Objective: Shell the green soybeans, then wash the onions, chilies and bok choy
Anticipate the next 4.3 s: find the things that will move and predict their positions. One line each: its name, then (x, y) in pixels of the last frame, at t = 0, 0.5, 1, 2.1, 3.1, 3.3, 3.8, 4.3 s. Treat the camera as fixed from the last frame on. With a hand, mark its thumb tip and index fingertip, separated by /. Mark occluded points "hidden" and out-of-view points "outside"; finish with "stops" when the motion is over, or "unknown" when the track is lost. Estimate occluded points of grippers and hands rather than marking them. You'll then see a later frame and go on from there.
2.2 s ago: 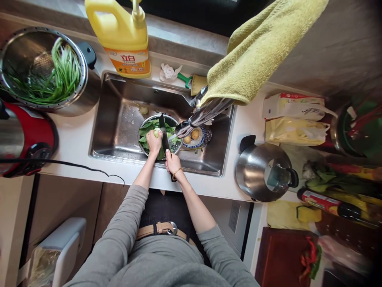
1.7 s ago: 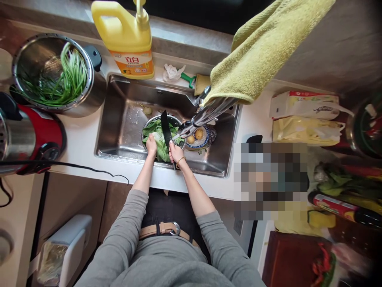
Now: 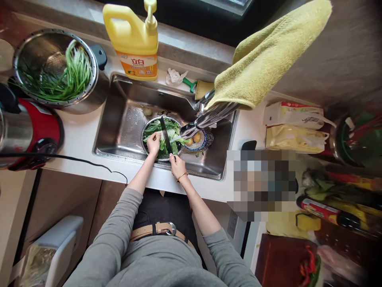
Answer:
black cleaver: (167, 140) (164, 138) (172, 134) (188, 149) (186, 148) (180, 141) (169, 143) (167, 142)
right hand: (170, 154)/(170, 162) (167, 152)/(169, 161) (174, 141)/(172, 152) (190, 151)/(189, 162) (188, 152)/(187, 163) (184, 151)/(182, 161) (174, 158)/(174, 165) (171, 156)/(172, 165)

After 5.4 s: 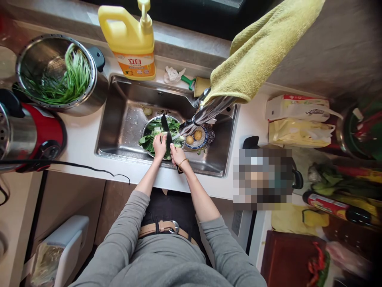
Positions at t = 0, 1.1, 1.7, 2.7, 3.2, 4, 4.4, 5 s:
black cleaver: hidden (187, 144) (190, 146) (185, 145) (164, 141) (139, 135) (165, 127) (189, 144)
small dark green leaf scrap: hidden hidden hidden hidden (145, 132) (131, 131) (129, 137) (129, 137)

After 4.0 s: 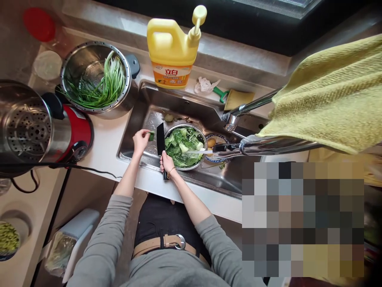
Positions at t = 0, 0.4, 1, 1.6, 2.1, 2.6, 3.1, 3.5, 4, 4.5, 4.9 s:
black cleaver: (161, 143) (190, 139) (213, 161) (205, 160) (202, 162) (188, 164) (193, 155) (207, 160) (185, 158) (207, 160) (210, 165)
small bok choy stalk: hidden hidden hidden (170, 145) (182, 154) (178, 159) (179, 156) (182, 154) (174, 154) hidden hidden
left hand: (151, 135)/(151, 132) (177, 144)/(175, 133) (183, 146)/(186, 139) (173, 143)/(173, 145) (182, 157)/(181, 153) (179, 158)/(177, 157) (181, 156)/(179, 155) (184, 156)/(184, 157) (178, 155)/(178, 158) (182, 153)/(185, 151) (174, 144)/(170, 141)
right hand: (164, 148)/(162, 158) (192, 153)/(194, 163) (216, 170)/(218, 182) (209, 171)/(210, 181) (207, 176)/(207, 187) (197, 181)/(197, 185) (197, 169)/(198, 176) (209, 172)/(207, 180) (193, 168)/(196, 176) (212, 173)/(213, 184) (215, 179)/(217, 189)

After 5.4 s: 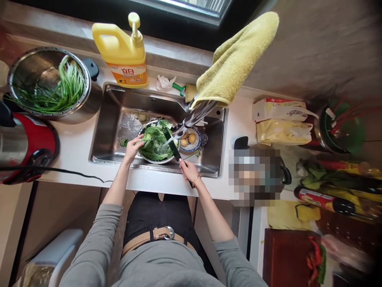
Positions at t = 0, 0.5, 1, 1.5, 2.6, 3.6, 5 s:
black cleaver: (174, 148) (173, 142) (173, 144) (179, 154) (151, 153) (163, 147) (183, 147)
bok choy head: (153, 139) (159, 146) (160, 131) (152, 132) (148, 144) (149, 145) hidden
right hand: (179, 158)/(181, 168) (166, 138)/(172, 143) (166, 147)/(171, 148) (177, 163)/(180, 166) (159, 170)/(163, 171) (166, 155)/(169, 161) (186, 155)/(185, 164)

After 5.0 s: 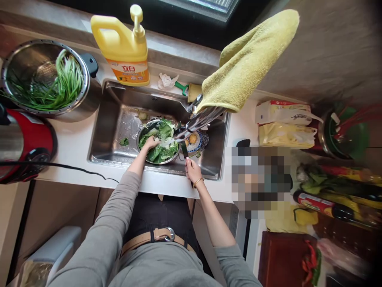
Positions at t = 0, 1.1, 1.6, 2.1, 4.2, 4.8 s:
black cleaver: (184, 148) (183, 149) (160, 124) (213, 175) hidden hidden
left hand: (160, 144)/(157, 139) (157, 142)/(157, 138) (148, 141)/(147, 136) (198, 167)/(196, 156) (157, 144)/(159, 141) (160, 132)/(158, 130)
right hand: (187, 157)/(185, 166) (180, 157)/(183, 161) (164, 141)/(166, 144) (218, 196)/(220, 193) (165, 142)/(164, 136) (163, 129)/(162, 130)

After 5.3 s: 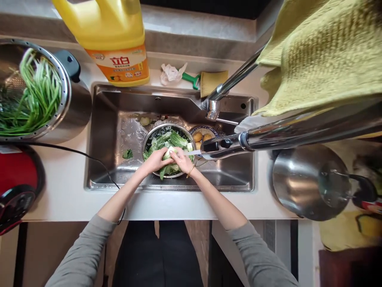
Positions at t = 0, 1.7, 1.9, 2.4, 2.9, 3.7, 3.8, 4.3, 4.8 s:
bok choy piece with white stem: (169, 155) (166, 147) (169, 149) (172, 149) (169, 154) (166, 153) (169, 153) hidden hidden
left hand: (173, 160)/(169, 157) (166, 147)/(170, 154) (171, 149)/(176, 150) (167, 154)/(171, 148) (166, 158)/(165, 160) (170, 157)/(161, 162) (171, 155)/(165, 162) (171, 149)/(171, 142) (173, 155)/(172, 149)

